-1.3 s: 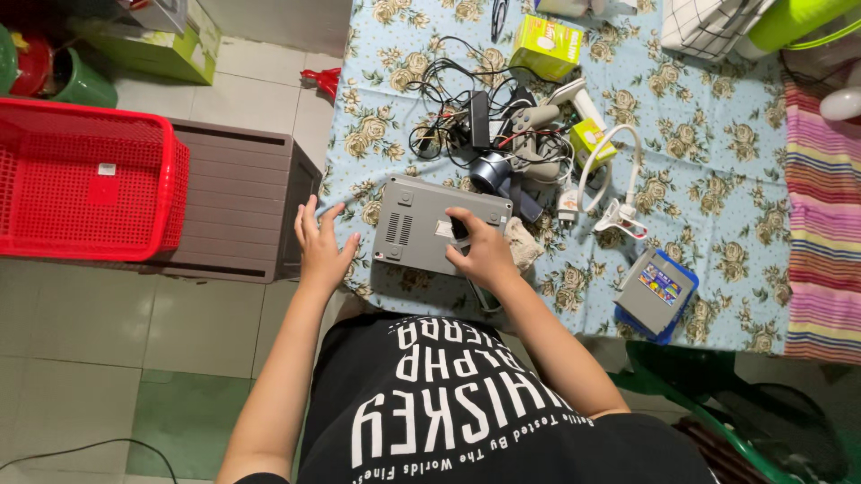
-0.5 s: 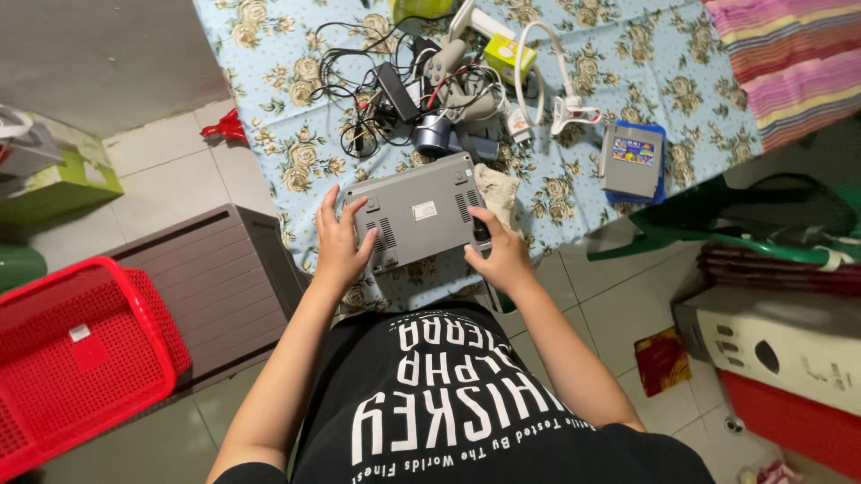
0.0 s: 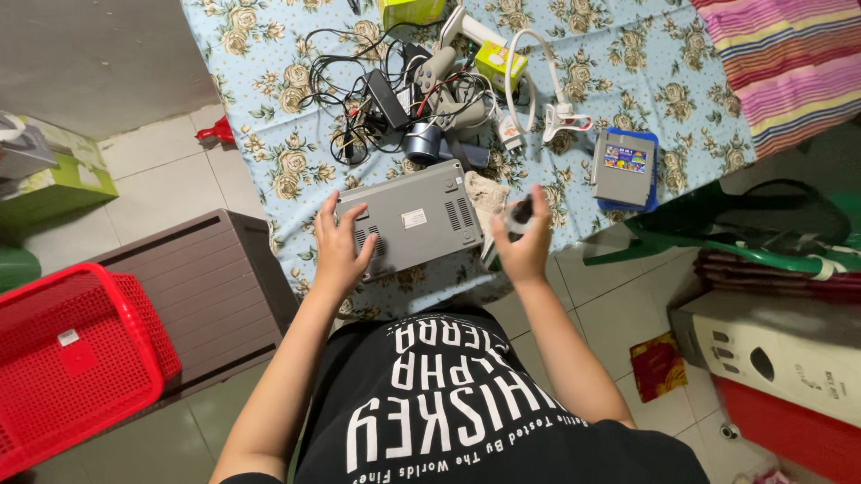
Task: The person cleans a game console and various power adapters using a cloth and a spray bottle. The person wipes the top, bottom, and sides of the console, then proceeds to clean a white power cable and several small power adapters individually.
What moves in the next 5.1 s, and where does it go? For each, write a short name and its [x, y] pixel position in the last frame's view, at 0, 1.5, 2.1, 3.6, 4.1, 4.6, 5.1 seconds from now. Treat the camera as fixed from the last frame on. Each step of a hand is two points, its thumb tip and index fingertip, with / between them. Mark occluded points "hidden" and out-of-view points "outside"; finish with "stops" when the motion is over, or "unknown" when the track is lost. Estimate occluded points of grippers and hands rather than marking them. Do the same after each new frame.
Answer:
gray game console: [410, 219] [394, 222] [393, 221] [393, 216] stops
dark green spray bottle: [506, 229] [517, 195] stops
beige cleaning cloth: [486, 199] [399, 191] [368, 189] [386, 230] [373, 226] [357, 194] [353, 206]
left hand: [373, 238]/[362, 207] [338, 232]/[315, 205] [343, 231]/[319, 208] [338, 226]/[318, 207] [336, 227]/[320, 207] [368, 268]/[333, 219] [372, 281]/[334, 224]
right hand: [495, 219]/[537, 187] [363, 200]/[371, 181] [342, 195]/[345, 184] [385, 265]/[370, 253] [374, 259]/[360, 248] [335, 201]/[334, 178] [353, 228]/[342, 209]

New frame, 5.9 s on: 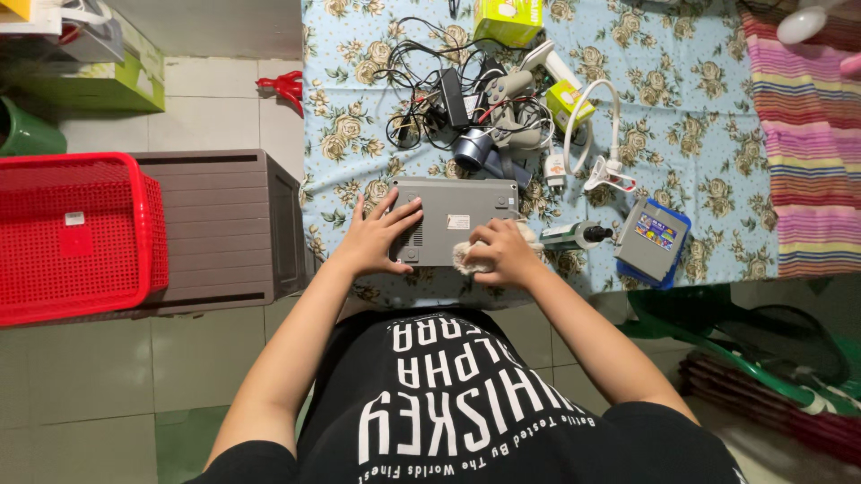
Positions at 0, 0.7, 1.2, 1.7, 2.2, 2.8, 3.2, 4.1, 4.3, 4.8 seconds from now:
gray game console: [455, 222] [449, 213] [448, 218] [435, 208] [441, 211] [441, 212] [437, 212] [447, 211] stops
beige cleaning cloth: [487, 251] [499, 222] [488, 236] [475, 203] [481, 199] [483, 230] [498, 186] [484, 249] [488, 236] [496, 252]
left hand: [405, 274]/[420, 211] [411, 271]/[417, 209] [408, 272]/[415, 208] [446, 240]/[441, 192] [441, 232]/[453, 204] [443, 233]/[449, 202] [441, 240]/[442, 205] [431, 223]/[444, 203] [430, 229]/[447, 209] [424, 231]/[444, 212]
right hand: [476, 277]/[469, 262] [476, 225]/[485, 216] [473, 245]/[480, 233] [463, 217]/[467, 203] [472, 212]/[476, 199] [473, 241]/[479, 227] [493, 169]/[501, 163] [472, 265]/[476, 244] [474, 247]/[484, 231] [483, 263]/[490, 252]

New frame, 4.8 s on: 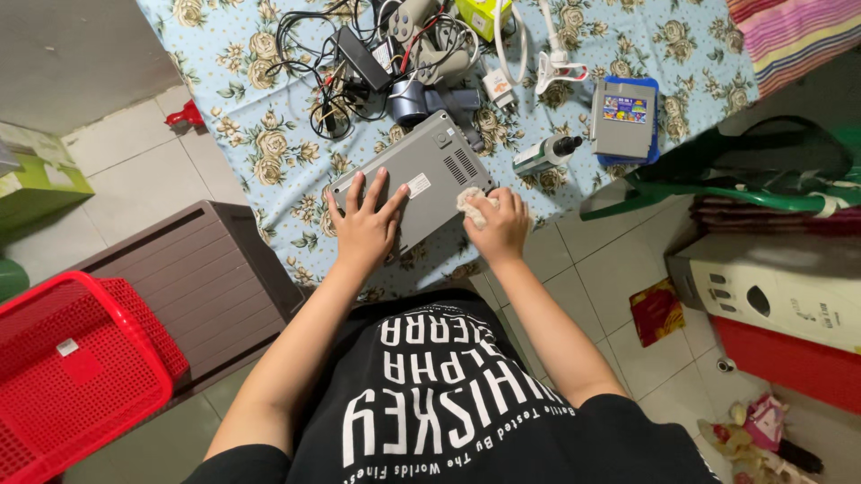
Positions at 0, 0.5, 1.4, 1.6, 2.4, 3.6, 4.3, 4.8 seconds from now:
gray game console: [410, 186] [411, 189] [408, 188] [407, 189] [404, 189] [424, 182] [429, 192] [425, 190]
beige cleaning cloth: [475, 204] [500, 202] [444, 184] [444, 143] [428, 136] [446, 148] [395, 205] [394, 224]
left hand: [394, 217]/[404, 189] [396, 219]/[405, 192] [397, 214]/[404, 186] [399, 216]/[407, 189] [398, 211]/[402, 185] [358, 201]/[342, 180] [359, 203]/[336, 168] [354, 194]/[336, 160]
right hand: [466, 220]/[469, 207] [491, 205]/[496, 193] [434, 199]/[431, 178] [438, 156]/[435, 133] [423, 157]/[417, 135] [427, 150]/[438, 125] [389, 213]/[366, 195] [401, 247]/[381, 233]

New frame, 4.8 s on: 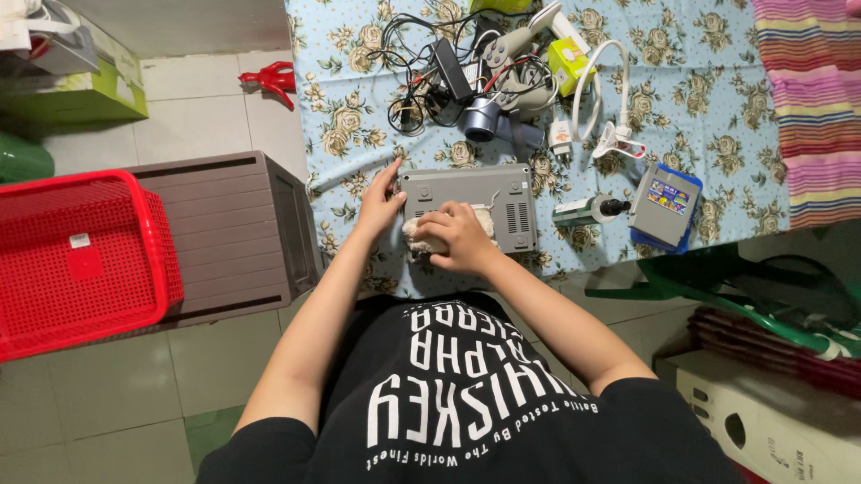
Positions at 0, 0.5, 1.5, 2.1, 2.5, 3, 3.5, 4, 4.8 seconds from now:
gray game console: [468, 212] [458, 215] [453, 210] [459, 198] [455, 195] [435, 179] [447, 159] [441, 151] [465, 132]
beige cleaning cloth: [435, 231] [496, 235] [501, 216] [503, 164] [524, 180] [502, 181] [528, 152] [514, 186] [462, 225]
left hand: [404, 195]/[399, 159] [426, 204]/[401, 173] [423, 206]/[398, 182] [458, 222]/[445, 181] [442, 230]/[428, 190] [417, 192]/[392, 174] [400, 178]/[380, 164] [374, 170]/[366, 157] [434, 197]/[397, 167]
right hand: [434, 254]/[420, 235] [497, 253]/[495, 233] [505, 203]/[510, 190] [495, 170]/[511, 162] [550, 152]/[538, 151] [513, 164]/[527, 162] [547, 136]/[562, 136] [545, 157]/[510, 135] [470, 201]/[476, 192]

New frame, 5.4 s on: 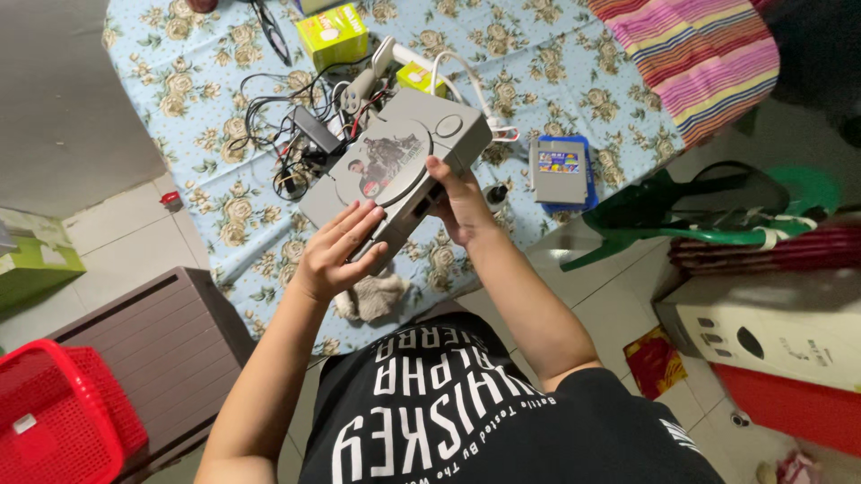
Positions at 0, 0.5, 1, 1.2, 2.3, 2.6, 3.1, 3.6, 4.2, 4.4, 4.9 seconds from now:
gray game console: [396, 168] [529, 79] [560, 70] [560, 61] [552, 83] stops
dark green spray bottle: [494, 196] [494, 196] [494, 196] [494, 196] [513, 194] [539, 170] [529, 207] [440, 261] [447, 281] [445, 284] [406, 267]
white gooseneck phone holder: [441, 67] [441, 67] [441, 67] [441, 67] [463, 76] [487, 63] [375, 159] [328, 238] [344, 227] [352, 220] [362, 213]
left hand: [379, 243]/[380, 242] [470, 130]/[504, 85] [518, 106]/[499, 77] [521, 94]/[497, 57] [457, 103]/[456, 95] [463, 86]/[470, 78] [351, 205]/[355, 193] [317, 270]/[324, 258] [275, 235]/[237, 218] [274, 214]/[241, 197] [319, 233]/[290, 237]
right hand: [432, 161]/[430, 153] [609, 112]/[600, 93] [621, 99]/[620, 83] [611, 96]/[610, 85] [518, 212]/[515, 152] [550, 158]/[558, 118] [526, 193]/[516, 137] [402, 252]/[395, 208] [419, 256]/[428, 227] [417, 260]/[426, 234] [374, 265]/[369, 233]

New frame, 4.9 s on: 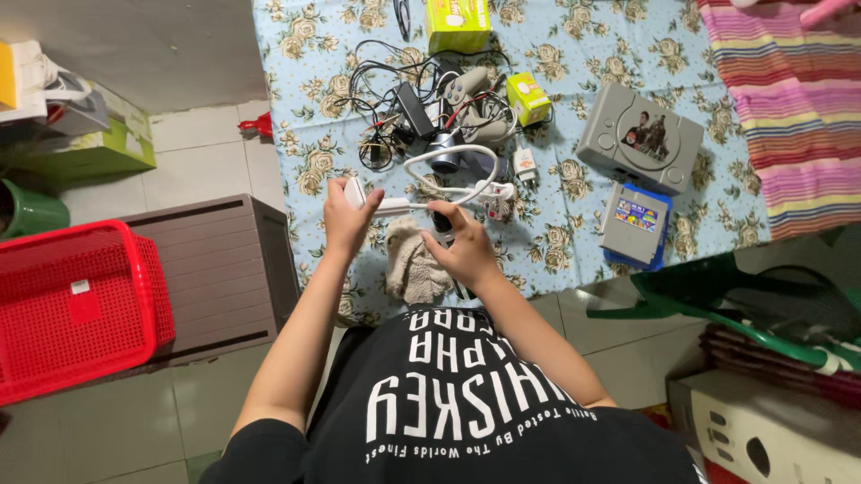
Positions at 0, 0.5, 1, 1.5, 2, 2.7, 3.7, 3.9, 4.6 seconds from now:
dark green spray bottle: [451, 249] [516, 225] [479, 237] [477, 242] [542, 217] [545, 208] stops
beige cleaning cloth: [414, 262] [414, 262] [414, 262] [414, 262] [414, 262] [437, 208] [458, 186] [455, 190] [403, 181]
white gooseneck phone holder: [430, 186] [398, 183] [414, 137] [413, 149] [390, 148] [347, 130] [454, 130] [448, 132] [430, 121]
left hand: [381, 192]/[351, 187] [308, 214]/[305, 213] [326, 200]/[347, 217] [354, 204]/[338, 211] [339, 219]/[359, 232] [341, 233]/[323, 234] [390, 266]/[386, 251] [376, 273]/[359, 282] [383, 222]/[370, 220]
right hand: [425, 236]/[431, 206] [506, 189]/[532, 160] [456, 208]/[467, 186] [462, 228]/[482, 188] [531, 207]/[585, 186] [448, 191]/[447, 194] [456, 181]/[450, 175] [455, 177]/[442, 179] [416, 177]/[406, 165]

